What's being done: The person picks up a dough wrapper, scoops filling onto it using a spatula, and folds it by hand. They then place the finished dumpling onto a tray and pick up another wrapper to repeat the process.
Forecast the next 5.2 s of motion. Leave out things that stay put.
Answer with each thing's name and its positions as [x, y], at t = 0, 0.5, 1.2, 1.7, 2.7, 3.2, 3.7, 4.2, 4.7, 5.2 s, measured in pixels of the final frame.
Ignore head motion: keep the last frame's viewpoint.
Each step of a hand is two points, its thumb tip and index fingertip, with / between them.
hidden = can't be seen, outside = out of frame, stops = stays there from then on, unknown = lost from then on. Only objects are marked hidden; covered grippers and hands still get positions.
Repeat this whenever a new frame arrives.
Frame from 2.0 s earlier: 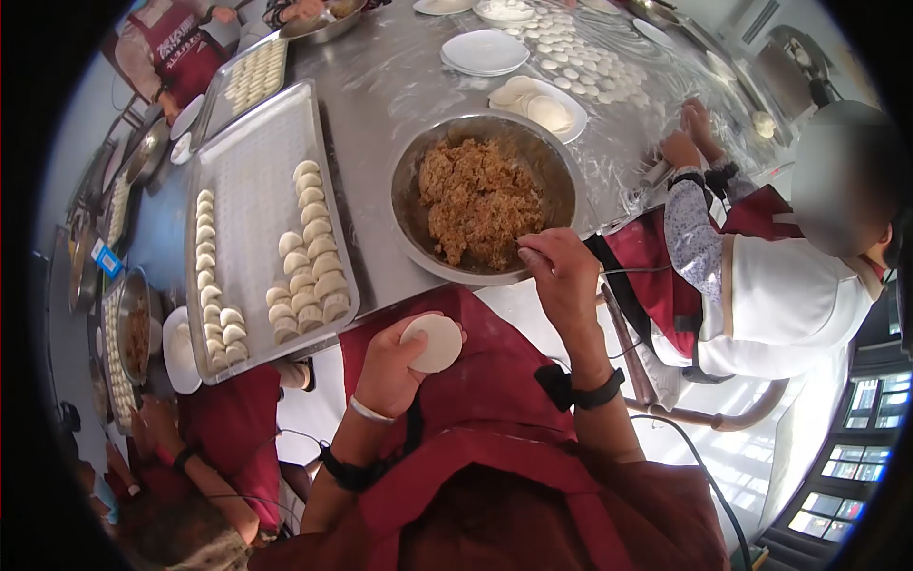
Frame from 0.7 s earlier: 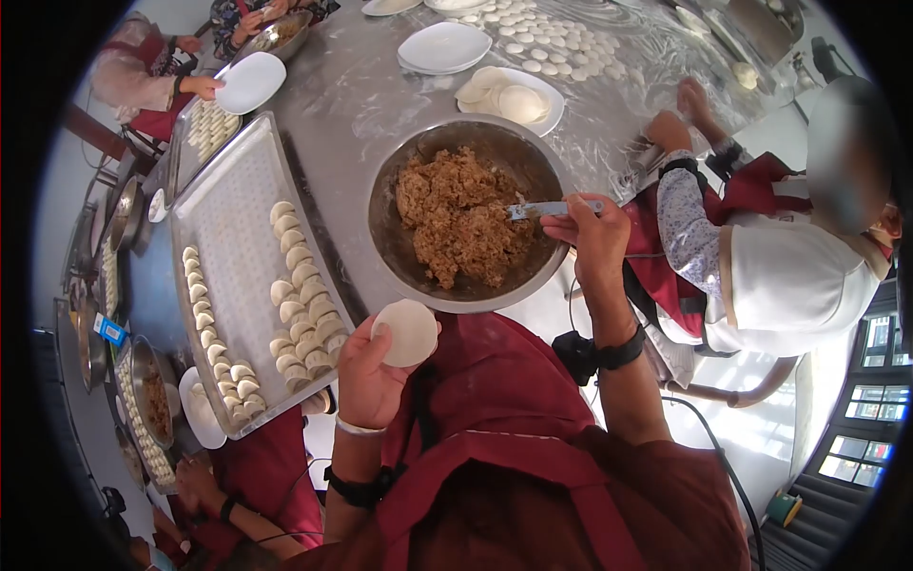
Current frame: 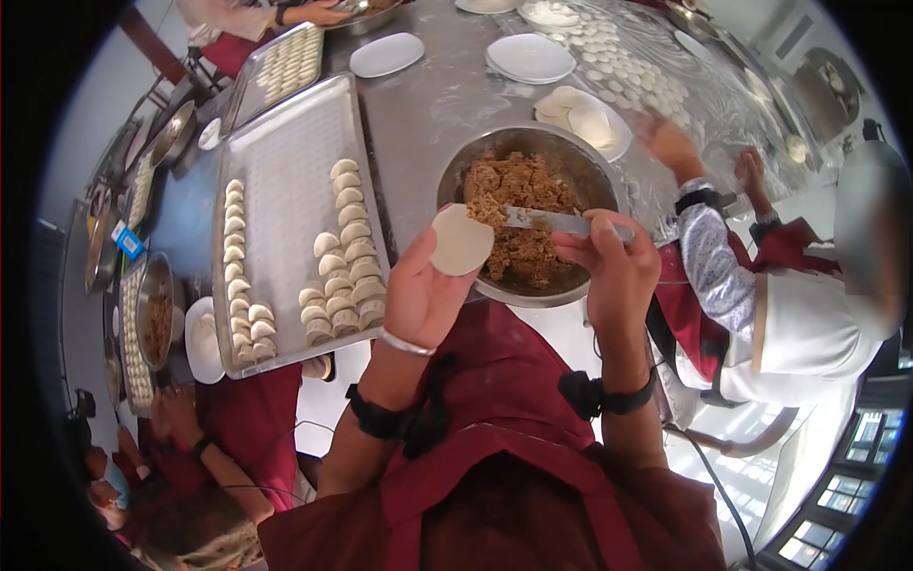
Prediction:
round dough wrapper folded into a dumpling: [459, 240] [439, 242] [445, 269] [459, 265] [425, 244] [427, 281] [426, 293] [438, 303] [452, 316] [458, 350]
flat metal spatula: [549, 221] [496, 262] [609, 217] [592, 217] [467, 270] [493, 269] [505, 268] [583, 249] [573, 273] [573, 273]
dollop of meat filling: [486, 213] [433, 240] [444, 268] [457, 265] [423, 242] [428, 279] [426, 293] [438, 301] [451, 315] [458, 353]
left hand: [429, 227]/[458, 208] [393, 224]/[434, 212] [405, 254]/[446, 242] [427, 253]/[455, 238] [380, 230]/[426, 215] [374, 263]/[430, 248] [380, 272]/[432, 259] [390, 284]/[440, 271] [423, 301]/[453, 284] [425, 344]/[457, 327]
right hand: [597, 220]/[586, 218] [537, 292]/[533, 277] [637, 221]/[628, 215] [619, 208]/[611, 212] [498, 315]/[491, 295] [535, 254]/[518, 254] [545, 255]/[530, 255] [619, 252]/[606, 247] [535, 328]/[530, 303] [475, 368]/[474, 360]

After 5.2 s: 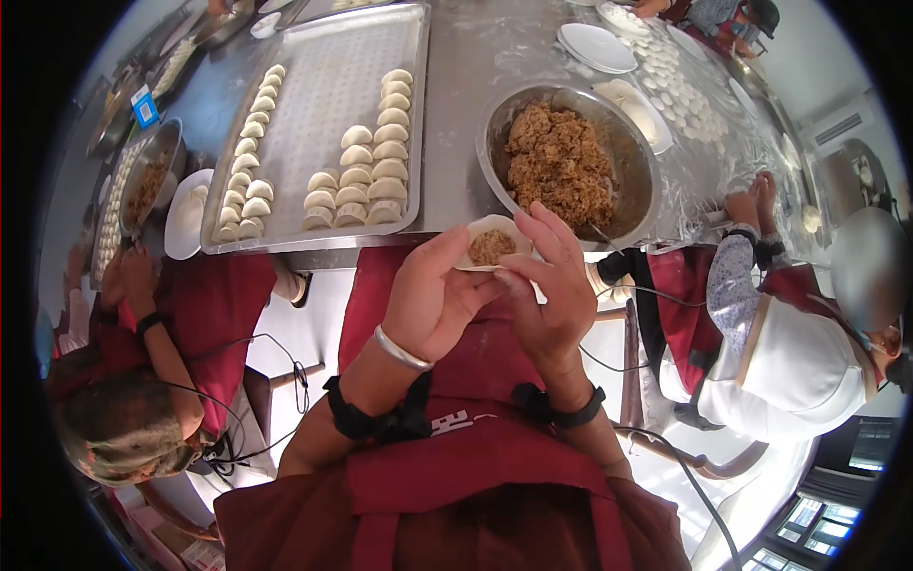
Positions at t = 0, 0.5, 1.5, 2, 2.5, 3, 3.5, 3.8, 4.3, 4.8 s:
round dough wrapper folded into a dumpling: [492, 244] [484, 247] [494, 247] [493, 257] [489, 268] [478, 276] [495, 271] [487, 262] [483, 273] [479, 285]
dollop of meat filling: [491, 247] [493, 245] [498, 240] [494, 246] hidden hidden hidden hidden [476, 272] hidden
left hand: [458, 228]/[496, 221] [491, 260]/[492, 218] [490, 262]/[495, 216] [481, 262]/[484, 219] [493, 274]/[501, 234] [488, 285]/[500, 236] [489, 292]/[495, 226] [479, 280]/[483, 233] [487, 292]/[495, 238] [491, 298]/[497, 241]
right hand: [504, 271]/[509, 257] [512, 250]/[526, 223] [505, 259]/[516, 216] [500, 269]/[512, 240] [506, 275]/[512, 253] [487, 286]/[497, 268] [506, 274]/[511, 249] [496, 274]/[505, 252] [487, 288]/[498, 253] [483, 304]/[488, 283]

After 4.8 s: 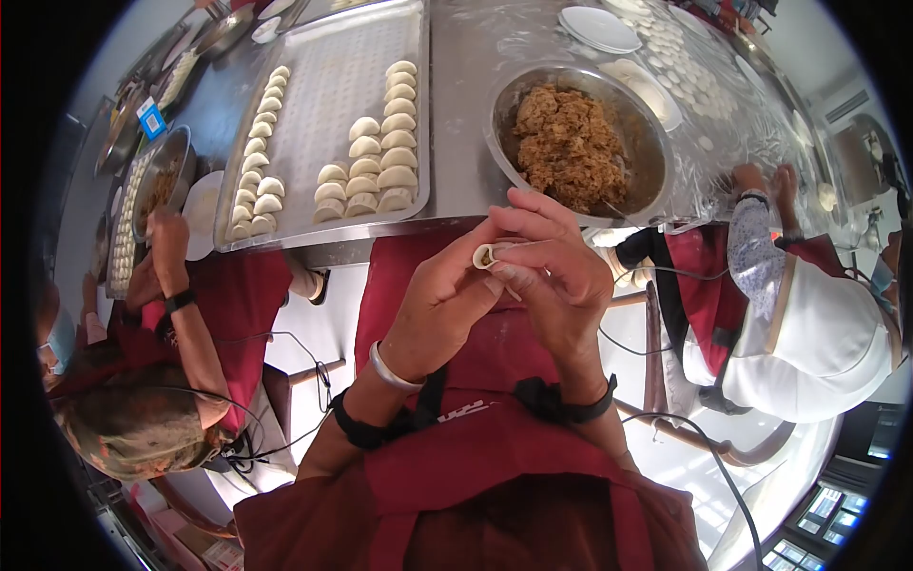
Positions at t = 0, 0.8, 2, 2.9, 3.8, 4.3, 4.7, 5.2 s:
round dough wrapper folded into a dumpling: [489, 258] [487, 268] [472, 272] [485, 256] [481, 265] [462, 288] [461, 280] [471, 264]
left hand: [502, 271]/[506, 214] [488, 276]/[484, 213] [489, 283]/[492, 236] [456, 259]/[491, 216] [438, 246]/[499, 227] [425, 241]/[498, 250] [429, 243]/[491, 244] [438, 257]/[487, 232]
right hand: [494, 277]/[498, 255] [487, 274]/[490, 259] [469, 296]/[470, 257] [470, 260]/[480, 202] [481, 274]/[484, 240] [472, 300]/[467, 272] [469, 290]/[466, 275] [480, 265]/[479, 253]

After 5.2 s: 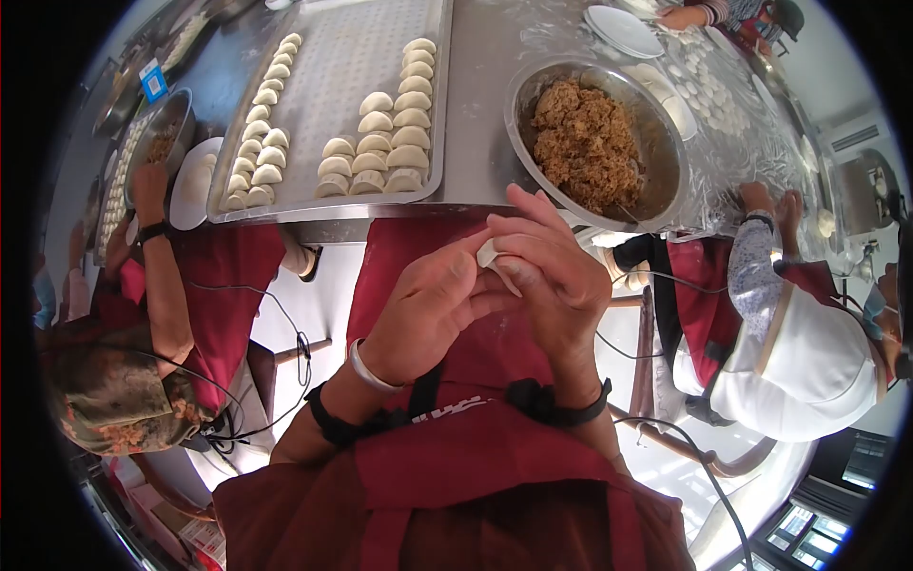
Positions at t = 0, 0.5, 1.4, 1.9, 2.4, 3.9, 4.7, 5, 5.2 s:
round dough wrapper folded into a dumpling: [494, 260] [489, 270] [481, 254] [473, 219] [334, 126] [343, 130] stops
steel bowl of meat filling: [596, 143] [596, 143] [596, 143] [596, 143] [596, 143] [605, 143] [563, 54] [559, 47] [559, 47]
left hand: [460, 250]/[509, 227] [458, 246]/[514, 253] [440, 224]/[503, 217] [436, 209]/[489, 193] [342, 130]/[354, 110] [475, 207]/[486, 197] [506, 253]/[517, 248] [501, 243]/[511, 241] [495, 240]/[504, 235]
right hand: [500, 261]/[502, 249] [490, 271]/[492, 258] [467, 270]/[474, 223] [463, 226]/[475, 193] [526, 191]/[525, 158] [670, 225]/[643, 218] [621, 106]/[600, 105] [639, 115]/[635, 118] [642, 119]/[640, 121]

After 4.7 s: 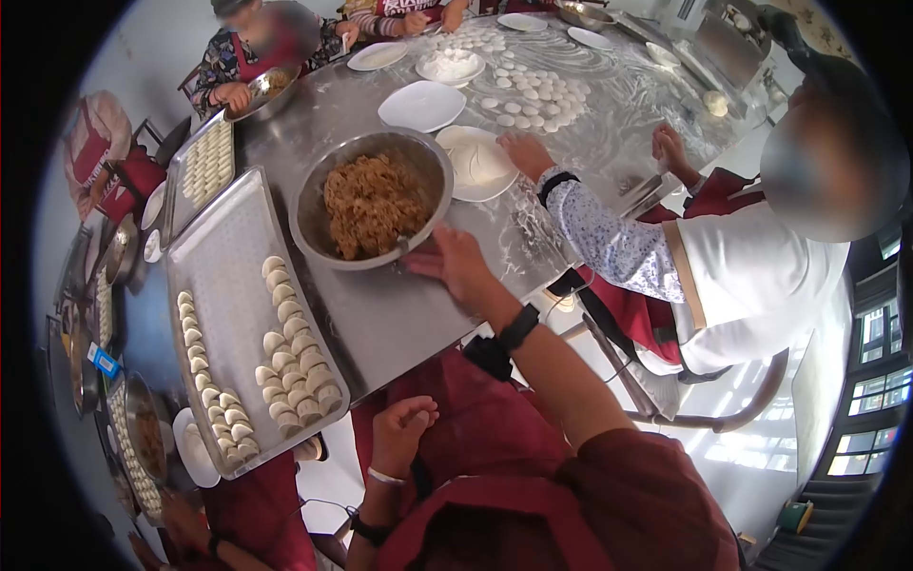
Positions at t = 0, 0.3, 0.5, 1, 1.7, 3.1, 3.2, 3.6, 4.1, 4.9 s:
steel bowl of meat filling: [372, 198] [365, 195] [365, 195] [365, 195] [365, 195] [365, 195] [365, 195] [366, 194] [380, 189] [421, 219]
white plate: [475, 163] [476, 161] [477, 159] [492, 276] [418, 342] [479, 150] stops
pile of round dough wrappers: [471, 157] [473, 157] [472, 155] [484, 275] [370, 326] stops
left hand: [424, 414]/[431, 403] [417, 407]/[425, 399] [411, 409]/[416, 399] [433, 392]/[429, 372] [413, 328]/[409, 302] [353, 453]/[362, 443] [340, 456]/[355, 446] [283, 452]/[310, 436] [271, 429]/[305, 423] [276, 428]/[290, 421]
right hand: [438, 225]/[424, 232] [471, 194]/[471, 197] [478, 191]/[479, 191] [515, 319]/[511, 313] [458, 366]/[453, 363] [435, 362]/[429, 363] [434, 344]/[427, 347] [413, 212]/[411, 232] [414, 219]/[413, 221] [458, 269]/[456, 270]

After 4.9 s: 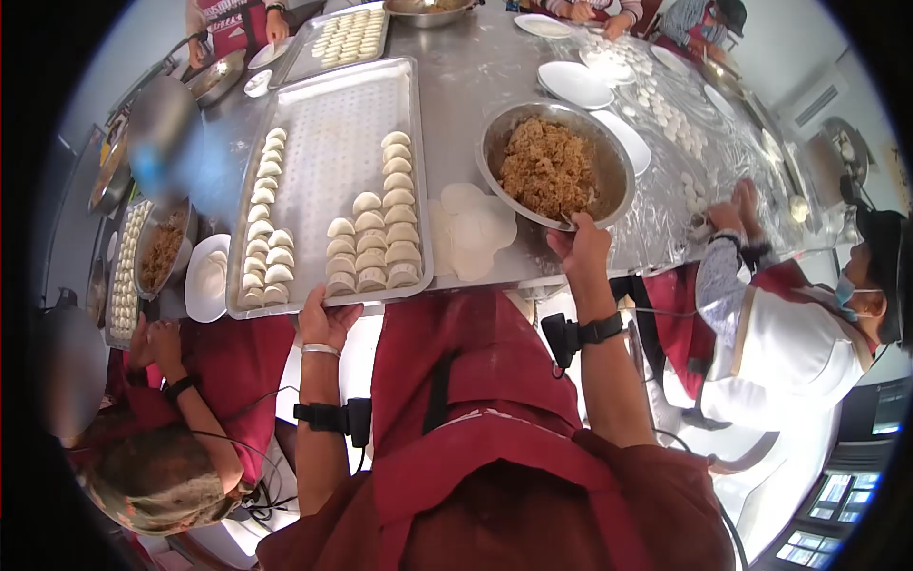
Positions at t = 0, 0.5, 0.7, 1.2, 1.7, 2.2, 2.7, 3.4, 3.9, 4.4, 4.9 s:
flat metal spatula: [568, 221] [568, 221] [568, 221] [568, 221] [568, 221] [568, 221] [568, 221] [568, 221] [568, 221] [568, 221] [582, 258]
steel bowl of meat filling: [555, 166] [576, 200] stops
pile of round dough wrappers: [471, 230] [471, 230] [471, 230] [462, 231] [470, 251] [473, 238] [481, 243] [464, 243] [476, 224] stops
round dough wrapper: hidden hidden hidden hidden hidden [452, 282] [445, 296] [424, 352] [447, 268] [478, 224] [477, 211]
left hand: [321, 285]/[337, 286] [315, 280]/[339, 286] [331, 296]/[364, 305] [429, 288]/[442, 297] [436, 287]/[444, 289] [436, 281]/[447, 276] [443, 285]/[448, 280] [410, 351]/[419, 327] [448, 264]/[446, 254] [477, 216]/[476, 197] [476, 223]/[477, 211]
right hand: [576, 215]/[570, 218] [607, 255]/[592, 263] [575, 293]/[563, 292] [450, 221]/[451, 209] [442, 232]/[439, 219] [477, 276]/[467, 264] [501, 278]/[491, 286] [461, 264]/[474, 218] [493, 282]/[498, 254] [580, 300]/[582, 287] [588, 267]/[590, 253]

